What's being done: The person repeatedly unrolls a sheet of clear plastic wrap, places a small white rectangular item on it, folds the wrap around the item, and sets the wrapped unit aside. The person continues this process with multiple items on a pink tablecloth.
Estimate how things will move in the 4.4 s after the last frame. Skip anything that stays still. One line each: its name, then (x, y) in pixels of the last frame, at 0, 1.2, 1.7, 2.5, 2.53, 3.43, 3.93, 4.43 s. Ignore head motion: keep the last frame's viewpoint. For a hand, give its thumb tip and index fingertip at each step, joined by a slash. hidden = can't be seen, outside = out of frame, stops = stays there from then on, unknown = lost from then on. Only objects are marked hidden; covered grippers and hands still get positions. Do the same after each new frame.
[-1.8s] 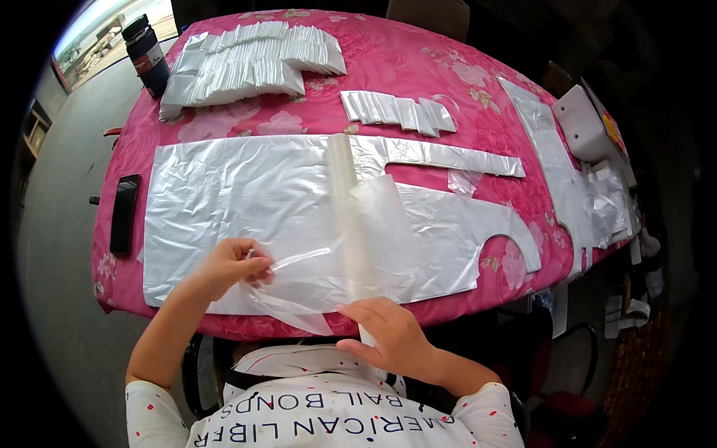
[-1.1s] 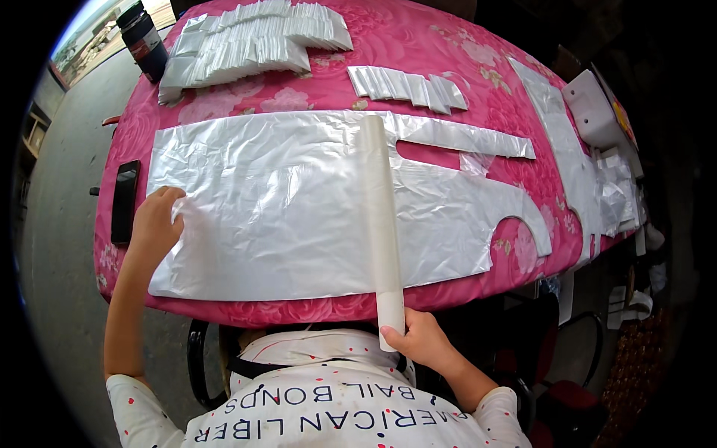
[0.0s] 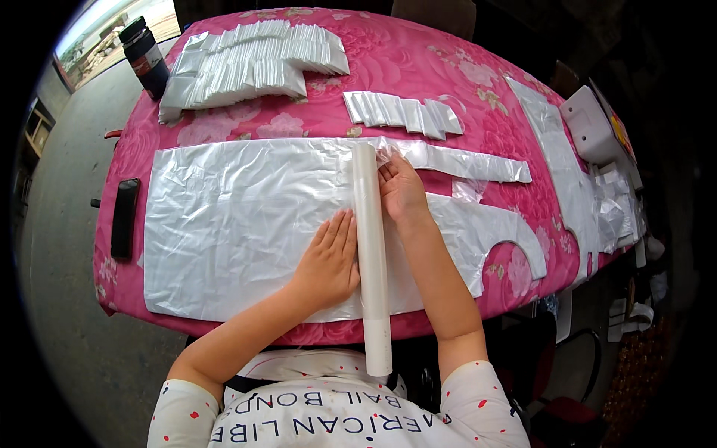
white plastic rolling tube: (372, 253) (372, 253) (372, 253) (337, 255) (326, 258) (182, 254) (167, 261) (194, 243)
thin translucent plastic apron sheet: (280, 230) (265, 224) (252, 227) (259, 236) (254, 238) (181, 241) (166, 240) (195, 210)
left hand: (355, 262)/(351, 220) (355, 262)/(350, 222) (362, 258)/(361, 219) (284, 171)/(308, 181) (269, 175)/(295, 184) (186, 345)/(172, 321) (198, 368)/(200, 334) (217, 378)/(238, 358)
right hand: (398, 151)/(387, 148) (196, 204)/(194, 203) (212, 298)/(190, 244) (316, 293)/(303, 252) (300, 305)/(284, 264) (163, 285)/(155, 259) (151, 253)/(166, 209) (163, 239)/(175, 208)

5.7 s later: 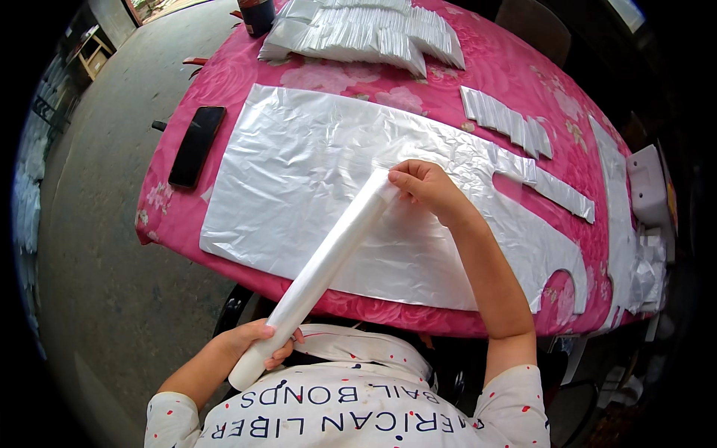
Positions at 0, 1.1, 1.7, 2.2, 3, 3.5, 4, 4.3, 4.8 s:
white plastic rolling tube: (317, 277) (317, 287) (317, 338) (372, 229) (454, 207) (412, 258) (424, 147) stops
thin translucent plastic apron sheet: (335, 252) (335, 261) (438, 216) (400, 221) (396, 224) (400, 228) (399, 227) (398, 230) (397, 240)
left hand: (270, 330)/(300, 341) (279, 339)/(304, 342) (257, 365)/(266, 345) (367, 311)/(391, 276) (374, 335)/(399, 304) (372, 319)/(404, 304) (372, 325)/(405, 310) (361, 322)/(389, 308) (366, 287)/(392, 255)
right hand: (390, 175)/(388, 179) (392, 187)/(394, 197) (499, 156)/(496, 161) (433, 151)/(435, 156) (469, 234)/(473, 201) (444, 275)/(439, 244) (441, 169)/(437, 139) (418, 267)/(399, 244) (410, 276)/(403, 258)

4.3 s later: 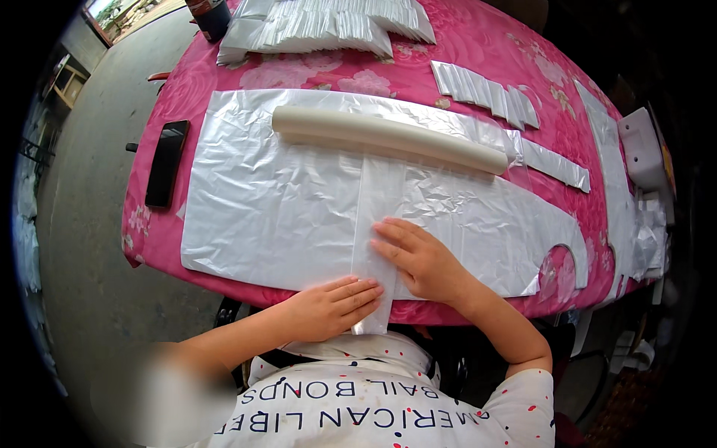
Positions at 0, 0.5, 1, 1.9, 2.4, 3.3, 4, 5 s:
thin translucent plastic apron sheet: (378, 222) (377, 232) (380, 198) (383, 192) (367, 237) (364, 210) (367, 210) (337, 222)
left hand: (350, 320)/(377, 303) (350, 284)/(372, 249) (365, 246)/(368, 199) (367, 248)/(376, 204) (343, 276)/(364, 257) (349, 225)/(326, 178) (391, 250)/(368, 185) (295, 328)/(304, 316)
right hand: (403, 258)/(379, 236) (395, 268)/(384, 251) (392, 219)/(395, 230) (401, 226)/(390, 190) (390, 261)/(375, 249) (378, 210)/(394, 232) (377, 209)/(392, 228) (301, 246)/(306, 200)

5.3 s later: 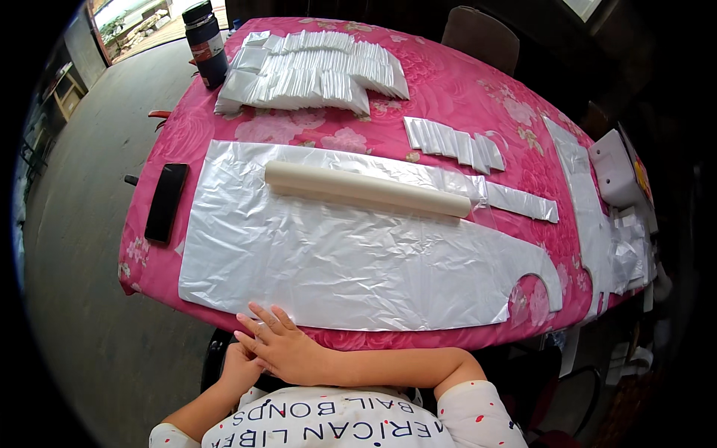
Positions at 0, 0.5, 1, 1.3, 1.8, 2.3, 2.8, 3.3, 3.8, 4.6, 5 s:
white plastic rolling tube: (370, 190) (370, 190) (370, 190) (370, 190) (385, 236) (424, 261) (427, 262) (427, 262) (427, 262) (422, 267) (421, 269)
thin translucent plastic apron sheet: (263, 342) (428, 184) (497, 165) (504, 168) stops
thin translucent plastic apron sheet: (350, 237) (350, 237) (350, 237) (350, 237) (398, 240) (397, 240) (372, 247) (373, 246) (369, 246) (325, 241) (329, 239)
left hand: (272, 351)/(274, 348) (285, 333)/(284, 321) (296, 326)/(299, 317) (322, 274)/(334, 260) (372, 239)/(392, 225) (429, 270)/(443, 256) (330, 231)/(334, 232) (219, 212)/(223, 199) (318, 270)/(338, 249) (220, 251)/(222, 249) (317, 268)/(331, 247)
right hand: (258, 362)/(247, 332) (443, 191)/(444, 189) (492, 172)/(508, 157) (492, 266)/(509, 242) (504, 275)/(506, 266) (525, 237)/(517, 238) (428, 287)/(429, 249) (549, 280)/(552, 274) (524, 280)/(532, 282) (403, 352)/(424, 342) (406, 351)/(413, 345)

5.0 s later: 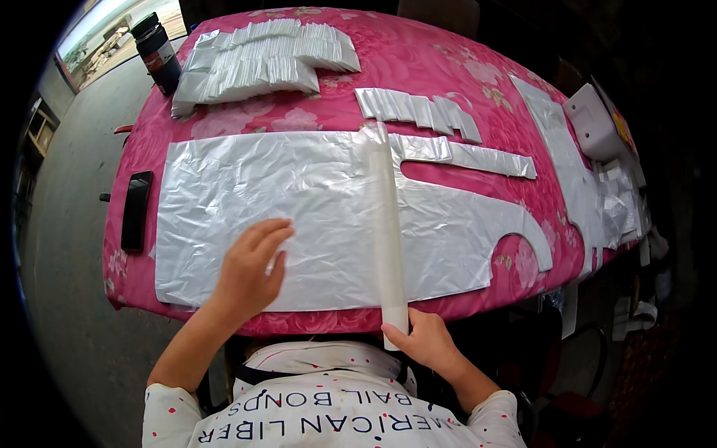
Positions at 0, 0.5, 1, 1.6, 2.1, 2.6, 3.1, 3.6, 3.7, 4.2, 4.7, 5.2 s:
white plastic rolling tube: (388, 241) (386, 245) (338, 237) (213, 242) (181, 236) (213, 232) (284, 238) (288, 270) (286, 276) (281, 300) (250, 343) (330, 248)
thin translucent plastic apron sheet: (286, 222) (286, 222) (262, 222) (204, 227) (188, 224) (221, 206) (297, 207) (302, 242) (300, 248) (294, 276) (394, 206) (339, 223)
left hand: (275, 252)/(285, 228) (372, 273)/(371, 230) (268, 264)/(264, 219) (191, 327)/(178, 292) (205, 334)/(165, 302) (236, 339)/(239, 313) (271, 356)/(281, 332) (267, 311)/(286, 319) (263, 315)/(285, 326) (263, 344)/(281, 345) (229, 385)/(235, 367) (317, 276)/(329, 246)
right hand: (384, 329)/(393, 321) (387, 330)/(403, 323) (325, 305)/(304, 261) (211, 276)/(190, 236) (162, 239)/(158, 198) (182, 213)/(199, 195) (274, 189)/(289, 173) (316, 196)/(324, 188) (327, 189)/(333, 182) (337, 205)/(338, 210) (450, 150)/(449, 155) (375, 151)/(375, 154)

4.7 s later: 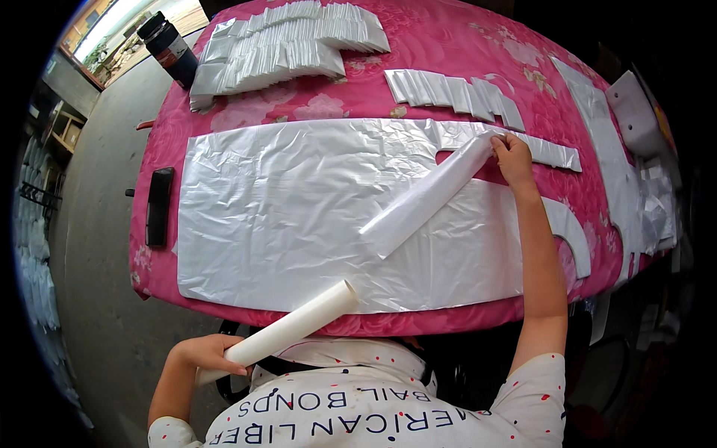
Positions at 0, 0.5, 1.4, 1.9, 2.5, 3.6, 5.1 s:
white plastic rolling tube: (274, 336) (357, 247) (442, 177) (380, 237) (371, 151) stops
thin translucent plastic apron sheet: (431, 196) (371, 214) (369, 221) (366, 216) (363, 234) (363, 214) (366, 245)
left hand: (250, 377)/(258, 358) (342, 277)/(355, 246) (369, 342)/(382, 293) (364, 341)/(383, 306) (342, 322)/(368, 306) (368, 279)/(363, 229) (345, 289)/(364, 265)
right hand: (491, 138)/(491, 144) (409, 139)/(410, 143) (458, 209)/(458, 173) (417, 249)/(398, 224) (396, 247)/(361, 228) (374, 242)/(381, 235) (390, 271)/(379, 260)

